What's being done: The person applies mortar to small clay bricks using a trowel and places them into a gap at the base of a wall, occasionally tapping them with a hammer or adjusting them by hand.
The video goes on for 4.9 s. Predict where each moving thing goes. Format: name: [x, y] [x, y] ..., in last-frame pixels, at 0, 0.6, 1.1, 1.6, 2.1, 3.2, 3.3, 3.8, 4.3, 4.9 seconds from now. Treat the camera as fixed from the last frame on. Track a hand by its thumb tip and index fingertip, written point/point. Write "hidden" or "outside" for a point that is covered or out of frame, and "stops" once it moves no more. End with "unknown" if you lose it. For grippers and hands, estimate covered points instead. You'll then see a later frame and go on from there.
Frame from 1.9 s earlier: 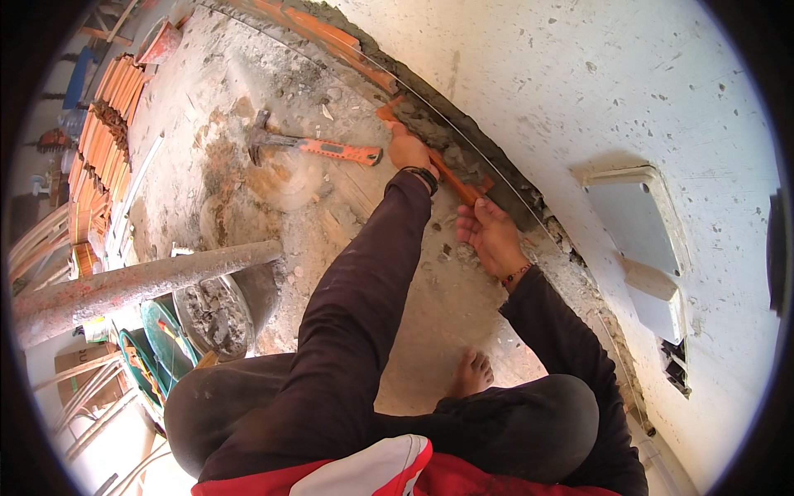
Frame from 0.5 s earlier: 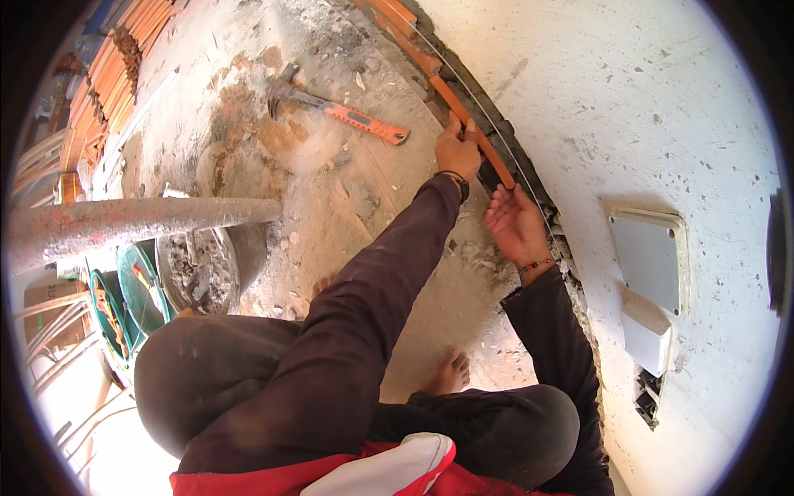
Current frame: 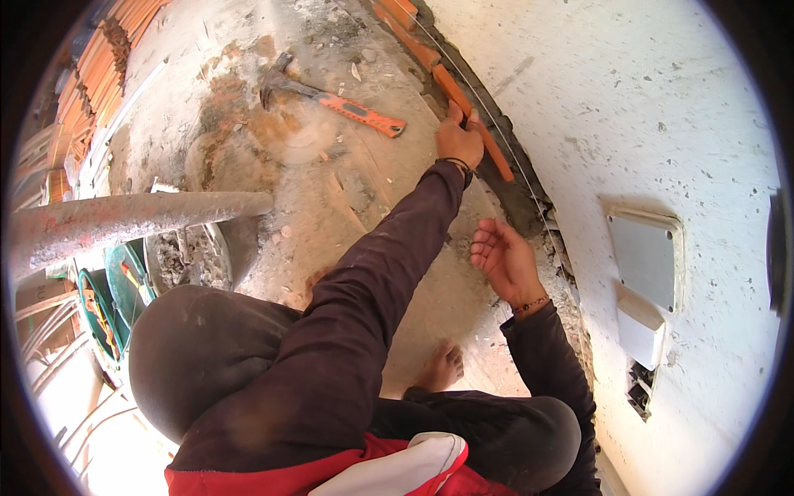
orange-handled claw hammer: [329, 100] [329, 100] [329, 100] [336, 103] [319, 103] [441, 274] [431, 276] [421, 238] [433, 221] [439, 218]
left hand: [471, 116]/[453, 106] [476, 111]/[455, 102] [463, 119]/[463, 118] [488, 131]/[472, 127] [474, 131]/[462, 125] [451, 88]/[438, 86] [452, 88]/[439, 86] [453, 87]/[440, 86] [452, 88]/[438, 84] [449, 81]/[439, 85]
right hand: [499, 220]/[481, 225] [485, 323]/[481, 314] [388, 189]/[405, 186] [352, 122]/[355, 109] [321, 113]/[332, 113] [422, 297]/[418, 287] [419, 300]/[411, 292] [406, 291]/[402, 289] [419, 267]/[416, 267] [422, 263]/[420, 264]

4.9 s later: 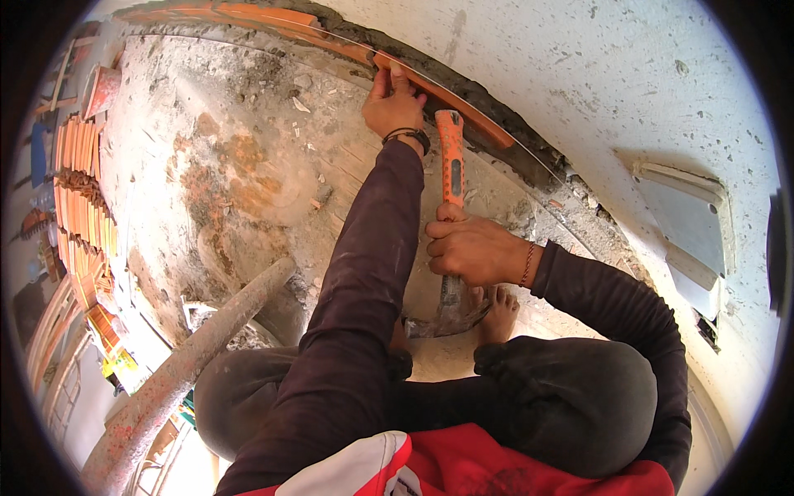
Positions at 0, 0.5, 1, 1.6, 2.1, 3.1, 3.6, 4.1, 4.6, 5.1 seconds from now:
orange-handled claw hammer: [453, 217] [461, 218] [461, 222] [463, 219] [463, 222] [465, 223] [463, 235] [473, 254] [469, 275] [480, 269]
left hand: [395, 65]/[390, 71] [398, 64]/[395, 75] [397, 62]/[396, 72] [397, 67]/[398, 70] [392, 62]/[396, 73] [390, 64]/[395, 71] [388, 63]/[395, 72] [366, 74]/[366, 78] [311, 92]/[314, 92] [387, 97]/[409, 103]
right hand: [453, 270]/[451, 271] [464, 273]/[463, 268] [461, 273]/[461, 273] [465, 274]/[465, 271] [466, 276]/[465, 272] [465, 273]/[464, 272] [462, 283]/[460, 281] [462, 298]/[463, 295] [452, 290]/[450, 285] [455, 284]/[448, 275]

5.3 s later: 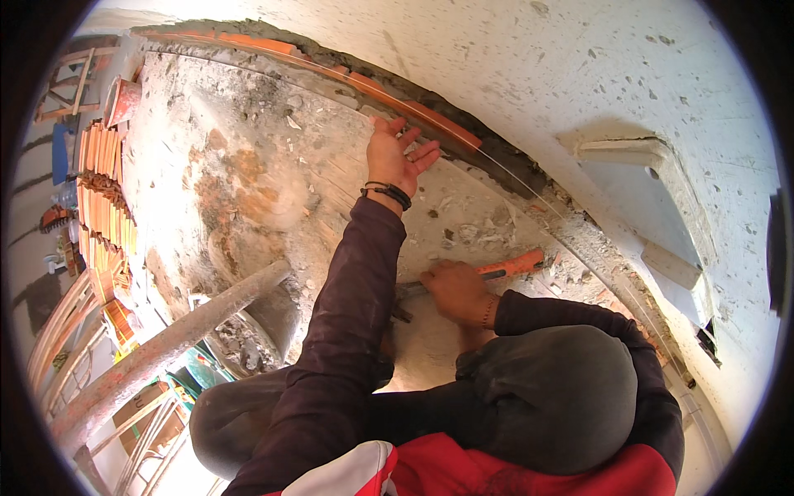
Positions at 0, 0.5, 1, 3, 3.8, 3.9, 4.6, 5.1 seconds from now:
left hand: [375, 116]/[405, 121] [376, 107]/[402, 115] [373, 109]/[388, 115] [359, 79]/[359, 93] [360, 79]/[357, 91] [361, 80]/[357, 92] [319, 109]/[322, 109] [317, 116]/[313, 114]
right hand: [436, 291]/[431, 282] [433, 291]/[431, 284] [432, 290]/[432, 287] [472, 158]/[479, 151] [473, 159]/[481, 149] [472, 161]/[481, 149] [478, 177]/[488, 161] [473, 160]/[483, 150]

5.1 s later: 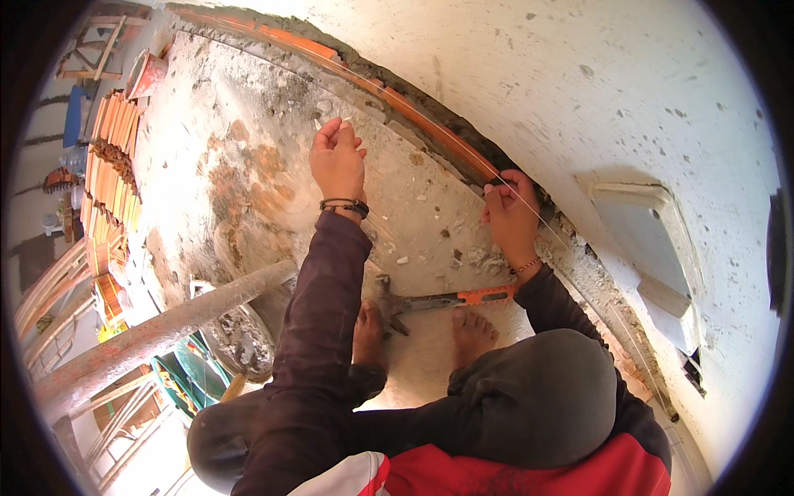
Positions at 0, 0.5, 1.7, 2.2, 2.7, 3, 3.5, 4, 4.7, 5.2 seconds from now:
left hand: [348, 124]/[344, 121] [327, 104]/[321, 99] [197, 431]/[240, 393] [249, 470]/[229, 386] [271, 425]/[256, 351] [268, 411]/[258, 344] [252, 397]/[249, 333] [236, 406]/[249, 333] [251, 373]/[251, 319] [263, 343]/[261, 308]
right hand: [489, 187]/[499, 179] [484, 183]/[492, 179] [621, 346]/[504, 397] [609, 353]/[528, 389] [622, 364]/[548, 401] [620, 371]/[555, 403] [624, 371]/[555, 397] [619, 363]/[541, 379] [571, 464]/[525, 421] [508, 418]/[478, 358]

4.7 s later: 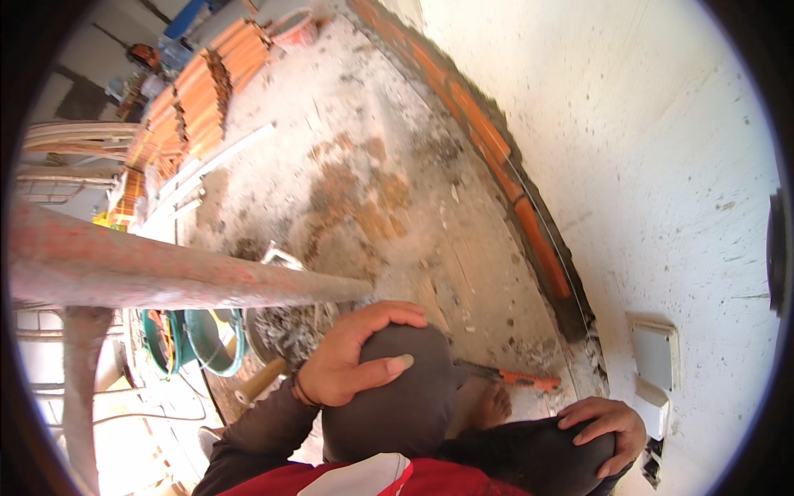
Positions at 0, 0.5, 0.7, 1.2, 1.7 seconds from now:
left hand: [405, 368]/[420, 323] [422, 346]/[422, 318] [417, 342]/[414, 314] [276, 459]/[269, 433] [161, 367]/[159, 364]
right hand: [591, 480]/[574, 443] [570, 437]/[564, 395] [576, 455]/[584, 382] [170, 455]/[101, 443] [263, 399]/[241, 391]

